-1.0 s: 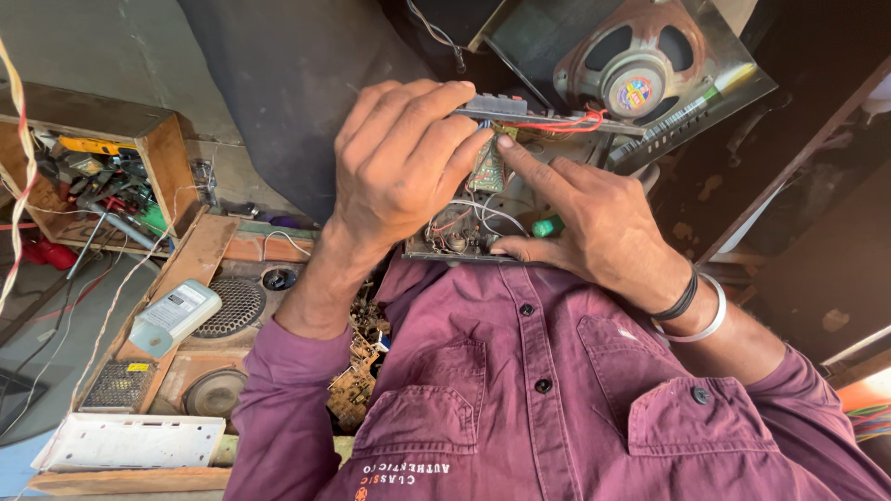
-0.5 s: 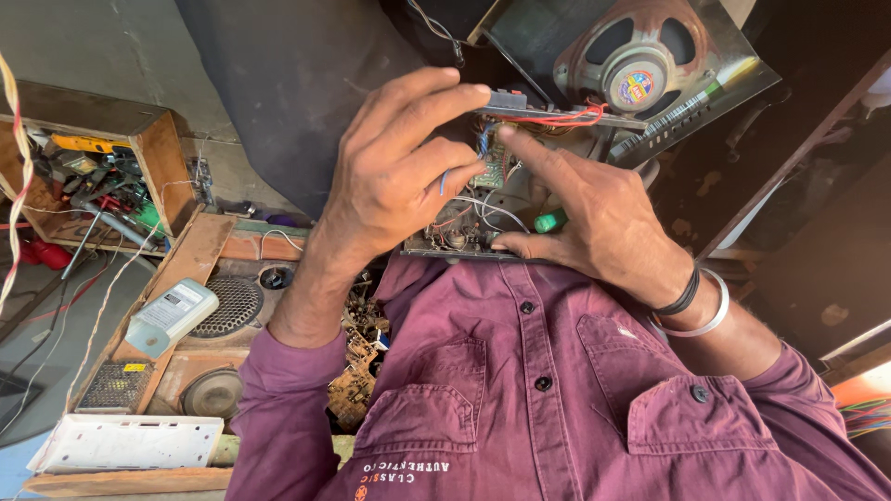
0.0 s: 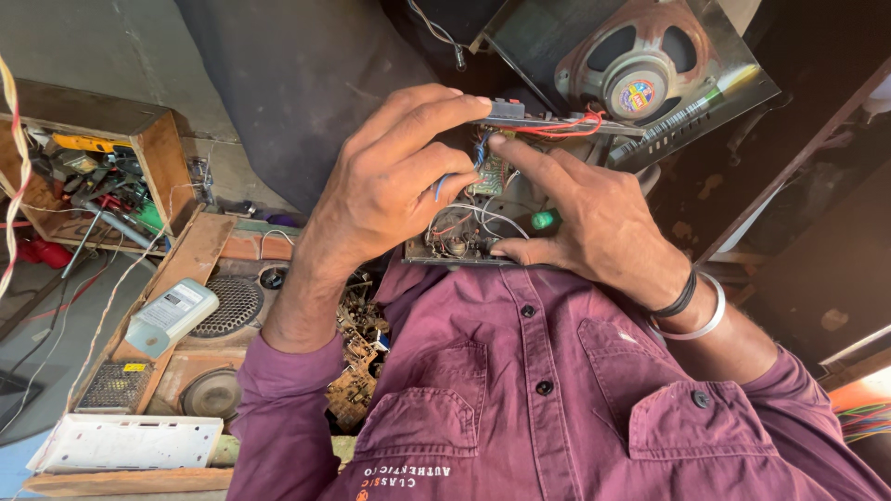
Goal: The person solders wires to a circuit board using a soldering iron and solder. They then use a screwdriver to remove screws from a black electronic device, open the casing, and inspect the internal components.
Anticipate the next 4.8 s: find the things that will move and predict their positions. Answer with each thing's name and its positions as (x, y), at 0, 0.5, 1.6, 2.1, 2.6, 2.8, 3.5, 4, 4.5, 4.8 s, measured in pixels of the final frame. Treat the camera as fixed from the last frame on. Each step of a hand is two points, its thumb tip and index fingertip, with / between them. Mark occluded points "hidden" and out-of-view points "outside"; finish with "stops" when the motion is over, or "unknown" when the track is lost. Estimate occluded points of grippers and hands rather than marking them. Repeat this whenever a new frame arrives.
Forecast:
green-handled screwdriver: (543, 220) (545, 217) outside hidden hidden hidden hidden hidden hidden hidden
open black device chassis with circuit board: (510, 192) (509, 193) (514, 191) (501, 187) (497, 179) (493, 181) (488, 181) (494, 183) (500, 184) (505, 186)
thin blue wire: (440, 185) (440, 187) (447, 166) (431, 158) (430, 153) (428, 150) (422, 148) (426, 153) stops
left hand: (474, 181)/(457, 164) (470, 186)/(453, 169) (478, 162)/(453, 148) (461, 149)/(443, 138) (461, 144)/(443, 133) (458, 140)/(440, 129) (449, 141)/(434, 128) (455, 143)/(439, 131) (459, 146)/(442, 134) (461, 144)/(448, 131)
right hand: (500, 257)/(498, 139) (501, 259)/(498, 149) outside unknown

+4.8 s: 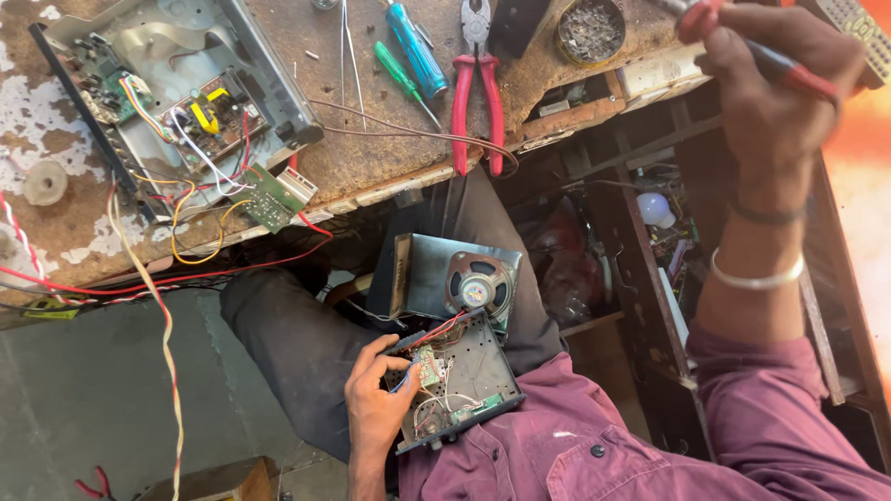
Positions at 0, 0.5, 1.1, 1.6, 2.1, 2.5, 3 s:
red and black soldering iron: (738, 42) (670, 49) (735, 65) (679, 173) (551, 306) (517, 331) (510, 332)
right hand: (711, 34)/(697, 17) (665, 54)/(646, 40) (731, 58)/(721, 46) (726, 158)/(679, 177) (558, 317)/(550, 294) (523, 342)/(510, 323) (512, 342)/(500, 324)

